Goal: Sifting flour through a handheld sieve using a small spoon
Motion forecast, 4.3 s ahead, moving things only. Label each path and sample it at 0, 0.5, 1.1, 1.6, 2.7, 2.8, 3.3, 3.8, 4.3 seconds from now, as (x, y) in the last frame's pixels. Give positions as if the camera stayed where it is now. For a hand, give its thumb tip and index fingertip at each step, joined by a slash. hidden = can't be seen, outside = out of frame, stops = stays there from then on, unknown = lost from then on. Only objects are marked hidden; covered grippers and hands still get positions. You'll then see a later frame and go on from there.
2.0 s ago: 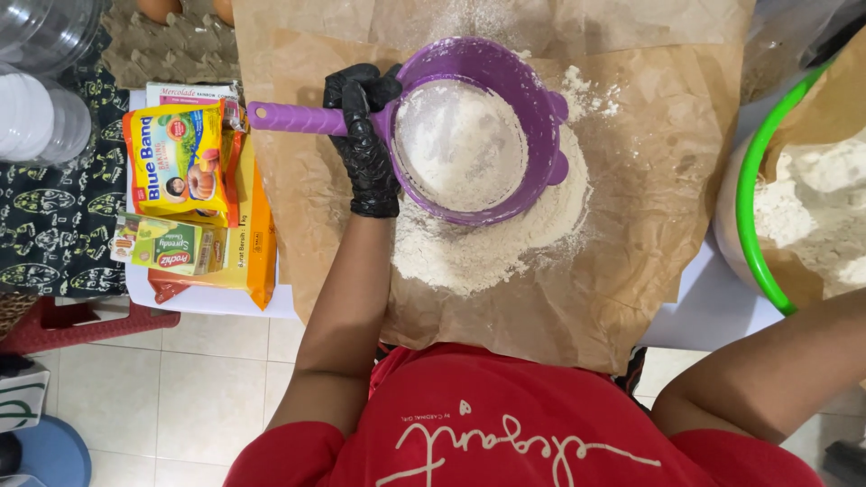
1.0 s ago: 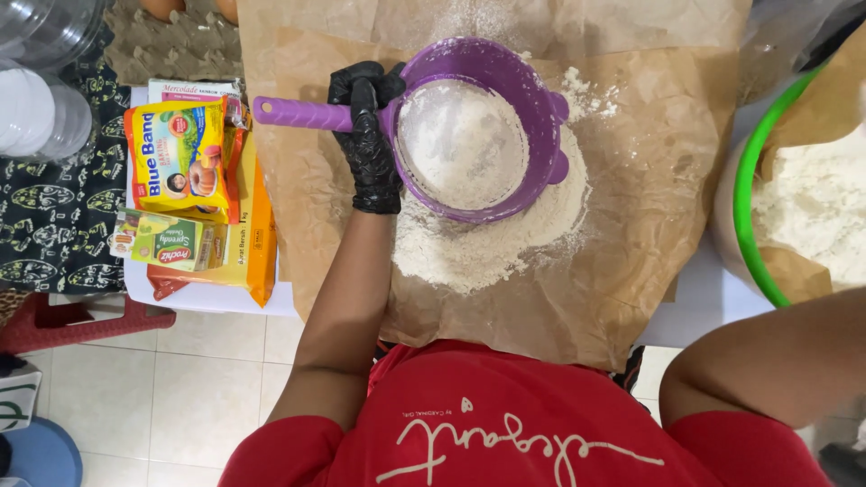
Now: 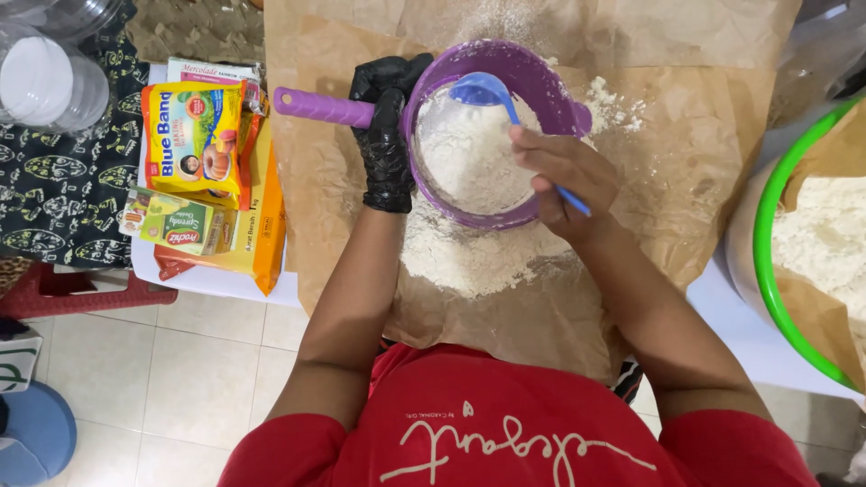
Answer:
small blue plastic spoon: (516, 130) (506, 146) (503, 137) (497, 143) (534, 140) (511, 128) (533, 108) (487, 124) (487, 148)
right hand: (537, 183)/(518, 156) (541, 132)/(521, 145) (542, 147)/(522, 143) (524, 139)/(509, 144) (562, 125)/(537, 138) (538, 127)/(528, 124) (565, 103)/(549, 107) (503, 132)/(500, 134) (501, 147)/(502, 148)

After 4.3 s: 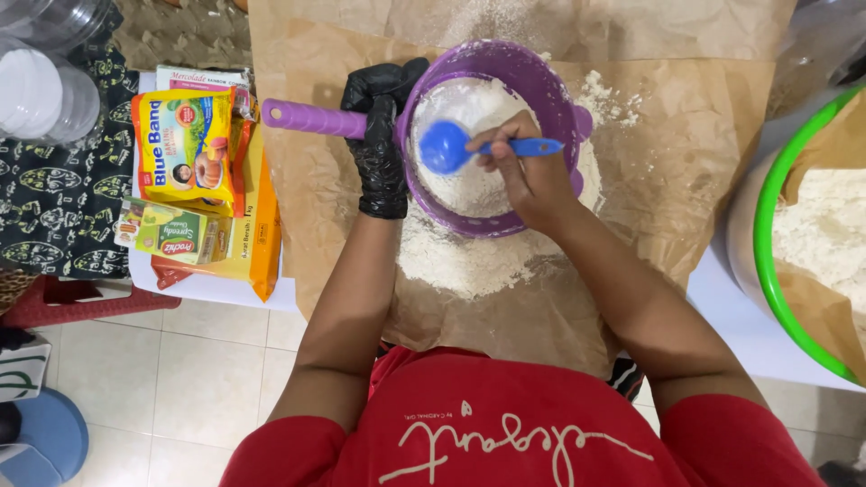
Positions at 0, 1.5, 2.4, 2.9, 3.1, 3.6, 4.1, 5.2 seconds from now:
small blue plastic spoon: (479, 147) (482, 164) (481, 146) (492, 196) (492, 169) (489, 167) (469, 187) (489, 178)
left hand: (394, 91)/(398, 78) (394, 92)/(402, 63) (383, 87)/(400, 70) (373, 83)/(390, 68) stops
right hand: (494, 146)/(495, 147) (492, 166)/(496, 169) (487, 157)/(483, 162) (501, 194)/(491, 192) (494, 177)/(480, 166) (497, 165)/(480, 164) (473, 190)/(460, 185) (494, 179)/(480, 174)

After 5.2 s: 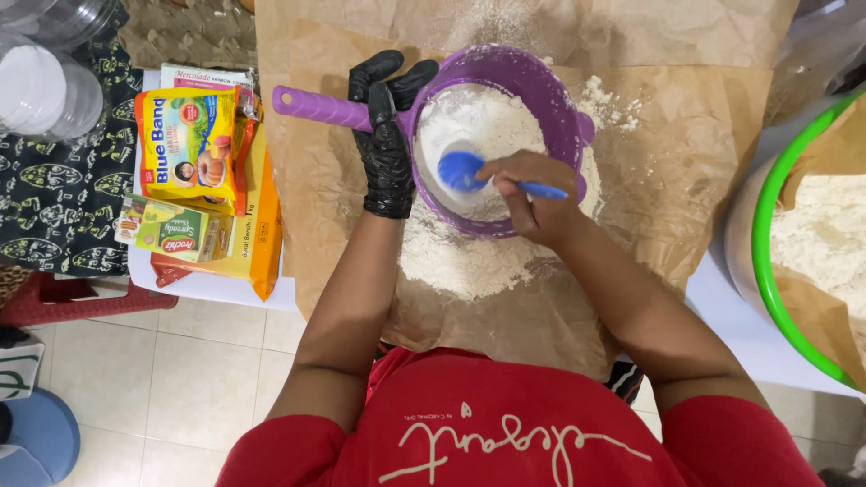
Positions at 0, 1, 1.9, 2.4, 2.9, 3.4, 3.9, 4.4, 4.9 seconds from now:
small blue plastic spoon: (492, 179) (485, 153) (499, 151) (473, 166) (483, 140) (491, 128) (524, 128) (515, 145) (523, 131)
right hand: (498, 180)/(483, 175) (483, 154)/(482, 154) (502, 150)/(490, 143) (478, 172)/(466, 163) (490, 146)/(490, 147) (503, 138)/(499, 134) (523, 117)/(522, 130) (525, 117)/(521, 136) (524, 117)/(512, 128)

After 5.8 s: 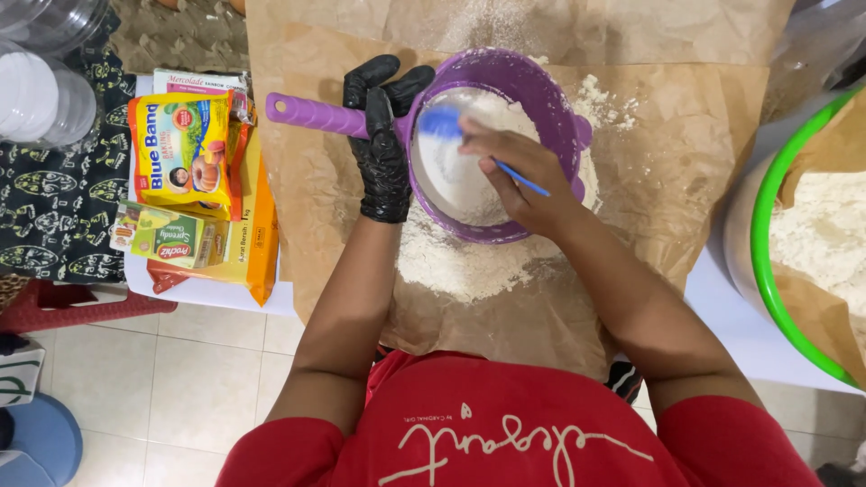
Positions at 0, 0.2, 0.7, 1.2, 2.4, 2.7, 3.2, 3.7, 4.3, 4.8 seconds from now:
small blue plastic spoon: (476, 149) (505, 123) (529, 133) (499, 147) (489, 146) (480, 170) (486, 172) (512, 153) (506, 153) (491, 158)
right hand: (481, 159)/(462, 152) (507, 130)/(491, 124) (526, 145)/(528, 139) (497, 156)/(483, 145) (496, 137)/(478, 142) (484, 163)/(465, 167) (483, 168)/(477, 166) (510, 146)/(508, 155) (510, 138)/(493, 149) (492, 146)/(475, 155)

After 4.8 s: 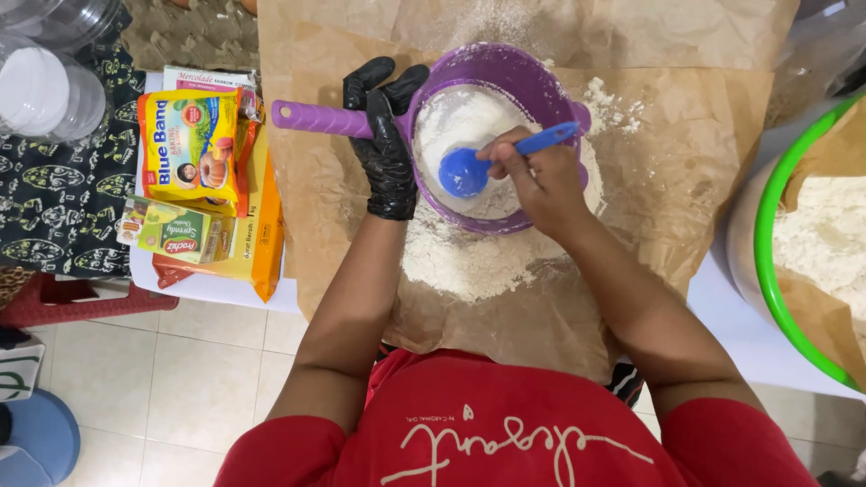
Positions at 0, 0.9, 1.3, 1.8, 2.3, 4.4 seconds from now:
small blue plastic spoon: (498, 158) (488, 165) (497, 143) (497, 130) (483, 105) (525, 125)
right hand: (499, 146)/(482, 154) (485, 156)/(478, 165) (503, 132)/(485, 134) (498, 118)/(480, 124) (482, 85)/(475, 106) (516, 130)/(511, 129)

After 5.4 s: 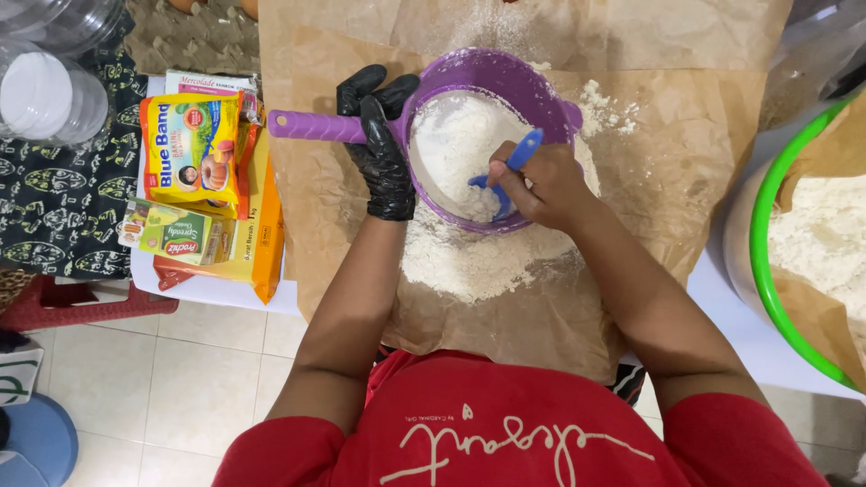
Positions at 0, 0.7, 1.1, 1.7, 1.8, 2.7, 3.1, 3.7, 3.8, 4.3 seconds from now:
small blue plastic spoon: (506, 173) (494, 162) (509, 134) (504, 134) (517, 124) (504, 140) (509, 135) (545, 132) (526, 142) (511, 151)
right hand: (496, 164)/(492, 179) (487, 172)/(477, 173) (528, 117)/(509, 133) (513, 119)/(506, 136) (524, 113)/(513, 129) (506, 136)/(491, 146) (514, 124)/(498, 142) (545, 111)/(532, 133) (526, 117)/(515, 142) (511, 140)/(499, 147)

